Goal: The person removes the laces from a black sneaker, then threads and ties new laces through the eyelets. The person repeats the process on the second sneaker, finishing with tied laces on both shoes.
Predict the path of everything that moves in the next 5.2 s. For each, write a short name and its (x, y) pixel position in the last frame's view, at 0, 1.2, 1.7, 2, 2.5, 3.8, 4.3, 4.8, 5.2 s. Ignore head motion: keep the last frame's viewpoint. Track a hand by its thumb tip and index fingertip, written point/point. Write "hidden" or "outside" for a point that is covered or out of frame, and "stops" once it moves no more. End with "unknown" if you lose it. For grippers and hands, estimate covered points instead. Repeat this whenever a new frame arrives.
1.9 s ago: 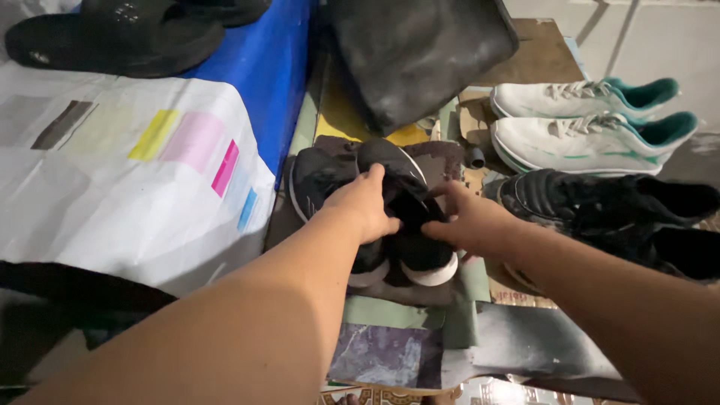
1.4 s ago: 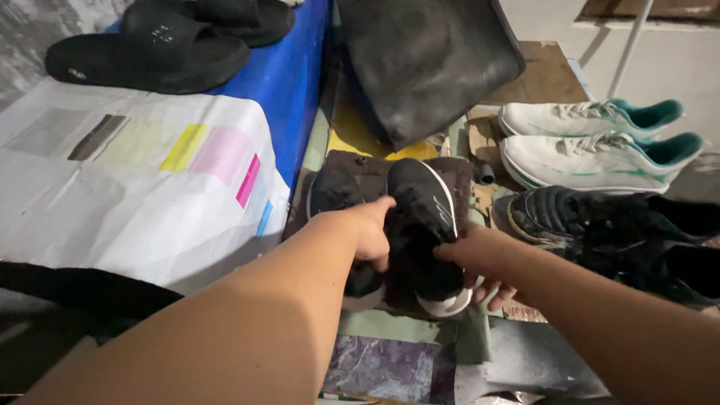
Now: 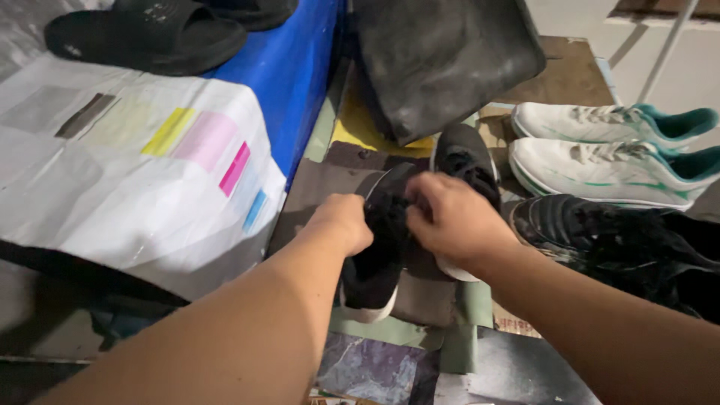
black sneaker with white sole: (377, 242) (380, 247) (375, 252) (381, 255) (377, 223) stops
black sneaker with white sole: (465, 180) (465, 180) (479, 193) (479, 207) (444, 72) outside outside outside outside
black shoelace: (390, 208) (416, 197) (402, 203) stops
left hand: (357, 232)/(361, 213) (358, 239)/(359, 204) (356, 234)/(369, 205) (371, 232)/(378, 207) (398, 68)/(379, 93) (133, 2)/outside outside outside outside
right hand: (410, 214)/(412, 193) (454, 179)/(431, 169) (446, 241)/(427, 208) (470, 271)/(474, 232) (459, 147)/(453, 110) (241, 20)/outside outside outside (345, 24)/outside

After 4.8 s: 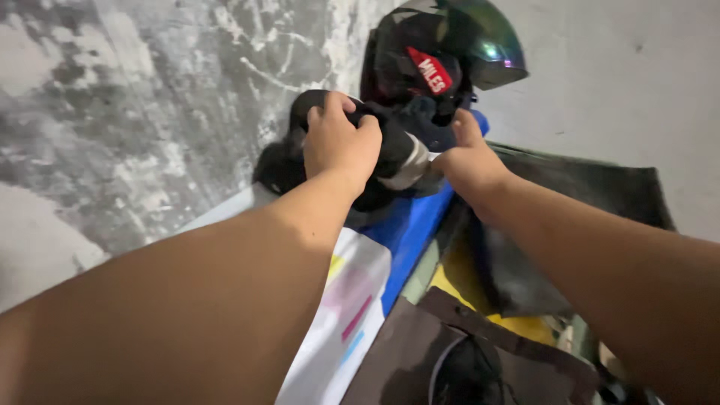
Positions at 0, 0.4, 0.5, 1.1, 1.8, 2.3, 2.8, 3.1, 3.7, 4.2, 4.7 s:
black sneaker with white sole: (468, 377) (468, 377) (468, 377) outside outside outside outside outside outside stops
black sneaker with white sole: (371, 141) (357, 117) (366, 146) stops
black shoelace: (502, 391) (502, 391) (502, 391) (502, 391) (522, 401) (538, 404) (501, 403) (477, 369) (486, 387) (516, 404) outside
left hand: (365, 122)/(349, 111) (389, 134)/(375, 125) (424, 177)/(421, 180) outside/(442, 368) outside/(485, 379) outside/(487, 371) (467, 382)/(478, 377) (446, 326)/(447, 319) (445, 383)/(452, 359) (463, 398)/(462, 356) (464, 400)/(481, 353)
right hand: (431, 164)/(456, 105) (475, 201)/(475, 165) (487, 229)/(477, 207) outside/(485, 374) outside/(534, 403) outside outside/(517, 389) outside/(510, 383) outside/(510, 391) (533, 380)/(528, 387) outside

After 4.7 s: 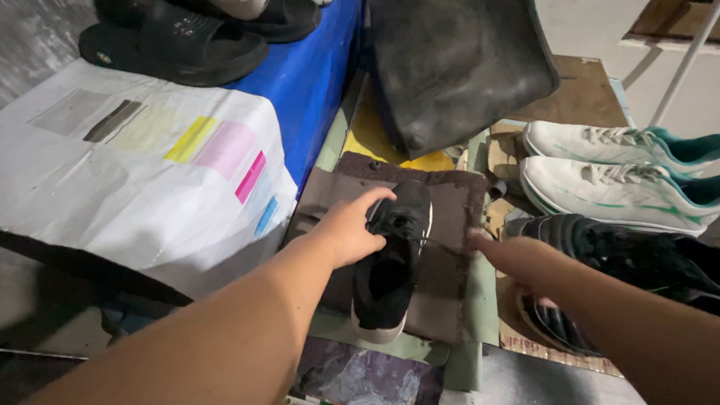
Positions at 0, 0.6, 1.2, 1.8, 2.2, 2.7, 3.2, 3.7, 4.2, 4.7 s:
black sneaker with white sole: (390, 261) (395, 269) (394, 269) (399, 274) (397, 274) (399, 273) (398, 275) (402, 270) (396, 266) (402, 262)
black shoelace: (428, 236) (396, 231) (397, 237) (395, 233) (395, 231) (392, 226) (389, 226) (403, 229) (410, 233) (413, 227)
left hand: (381, 243)/(389, 201) (376, 248)/(396, 227) (371, 253)/(385, 235) (388, 259)/(384, 231) (391, 260)/(397, 234) (395, 259)/(380, 239) (393, 260)/(383, 243) (393, 261)/(383, 244) (390, 255)/(386, 241) (387, 246)/(382, 227)
right hand: (474, 237)/(501, 264) (418, 266)/(405, 222) (420, 268)/(401, 232) (427, 264)/(412, 230) (406, 249)/(407, 233) (406, 227)/(405, 228) (396, 233)/(414, 231) (411, 227)/(402, 229) (423, 225)/(414, 227) (424, 219)/(426, 228)

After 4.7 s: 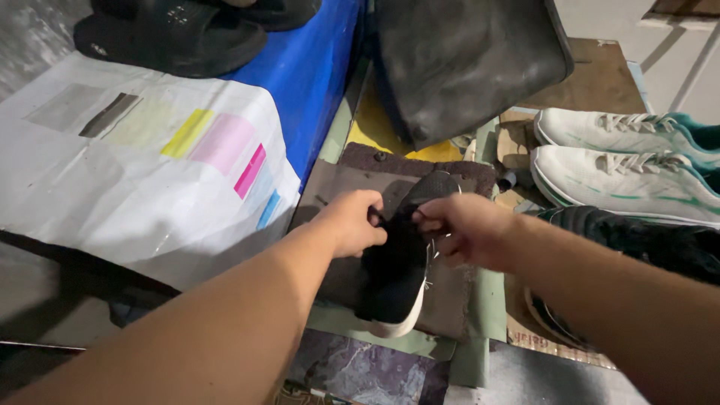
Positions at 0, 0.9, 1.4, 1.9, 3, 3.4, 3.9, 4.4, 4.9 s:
black sneaker with white sole: (401, 254) (392, 243) (388, 244) (394, 242) (396, 242) (397, 244) (396, 244) (397, 254) (393, 251)
black shoelace: (412, 219) (415, 209) (409, 198) (439, 211) (439, 186) (434, 194) (437, 204) (423, 231) (414, 220)
left hand: (385, 238)/(381, 220) (377, 226)/(375, 208) (371, 229)/(370, 209) (366, 227)/(372, 206) (365, 228)/(372, 206) (367, 232)/(369, 214) (371, 231)/(371, 209) (414, 237)/(398, 226) (419, 238)/(405, 226)
right hand: (423, 210)/(425, 220) (434, 214)/(434, 203) (425, 195)/(420, 195) (453, 186)/(454, 205) (486, 159)/(475, 166) (470, 181)/(460, 175) (452, 197)/(466, 159) (423, 226)/(422, 230) (414, 219)/(415, 218)

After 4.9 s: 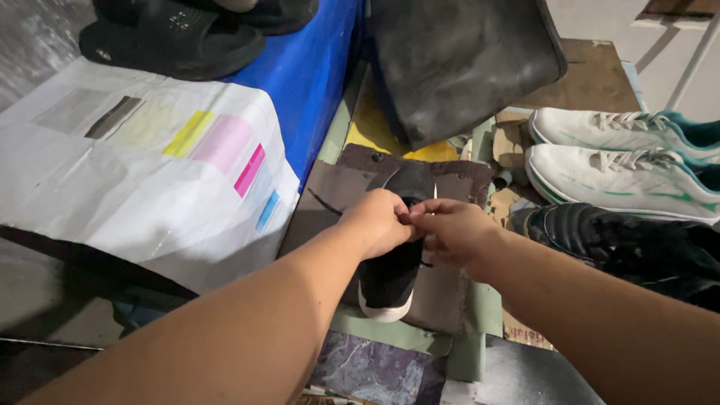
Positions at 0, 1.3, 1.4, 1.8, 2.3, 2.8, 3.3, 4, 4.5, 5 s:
black shoelace: (414, 219) (416, 223) (415, 220) (412, 223) (412, 216) (435, 211) (390, 211) (398, 207) (393, 213) (426, 210)
left hand: (419, 236)/(406, 226) (407, 229)/(401, 224) (409, 229)/(400, 225) (402, 228)/(406, 223) (394, 198)/(390, 204) (373, 219)/(374, 218) (380, 229)/(372, 215) (377, 220)/(372, 211) (380, 224)/(375, 215) (378, 222)/(368, 212)
right hand: (414, 218)/(416, 218) (419, 233)/(421, 226) (417, 233)/(424, 228) (419, 236)/(424, 224) (417, 231)/(423, 235) (486, 200)/(565, 188) (401, 230)/(403, 199) (412, 236)/(412, 219) (396, 218)/(401, 230) (452, 194)/(454, 216)

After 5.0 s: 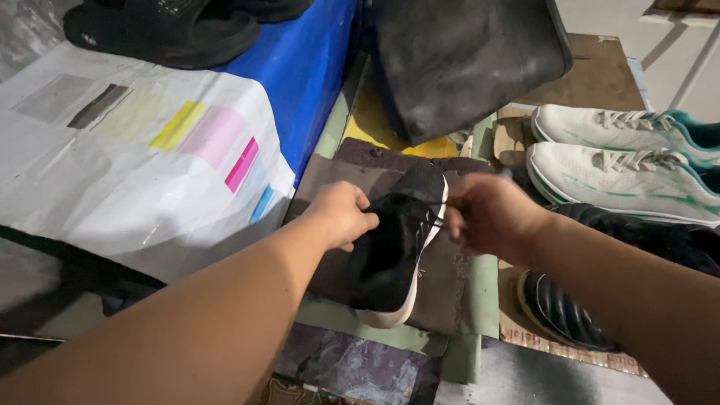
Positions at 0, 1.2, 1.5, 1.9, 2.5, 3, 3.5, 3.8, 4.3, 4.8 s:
black sneaker with white sole: (397, 245) (401, 249) (401, 253) (398, 254) (403, 250) (402, 251) (403, 251) (402, 254) stops
black shoelace: (425, 209) (433, 219) (402, 214) (389, 218) (452, 214) (407, 207) (393, 207) (409, 215) (400, 217) (396, 202)
left hand: (376, 220)/(366, 209) (381, 226)/(373, 211) (386, 230)/(379, 217) (379, 232)/(385, 218) (380, 233)/(379, 214) (384, 195)/(373, 207) (380, 197)/(374, 195) (385, 230)/(399, 213) (387, 243)/(383, 224) (400, 194)/(397, 195)
right hand: (452, 193)/(454, 215) (461, 209)/(454, 220) (414, 218)/(420, 201) (402, 227)/(391, 220) (501, 197)/(483, 197) (411, 230)/(422, 208) (413, 237)/(430, 209) (418, 247)/(415, 203) (425, 254)/(412, 213) (435, 254)/(418, 209)

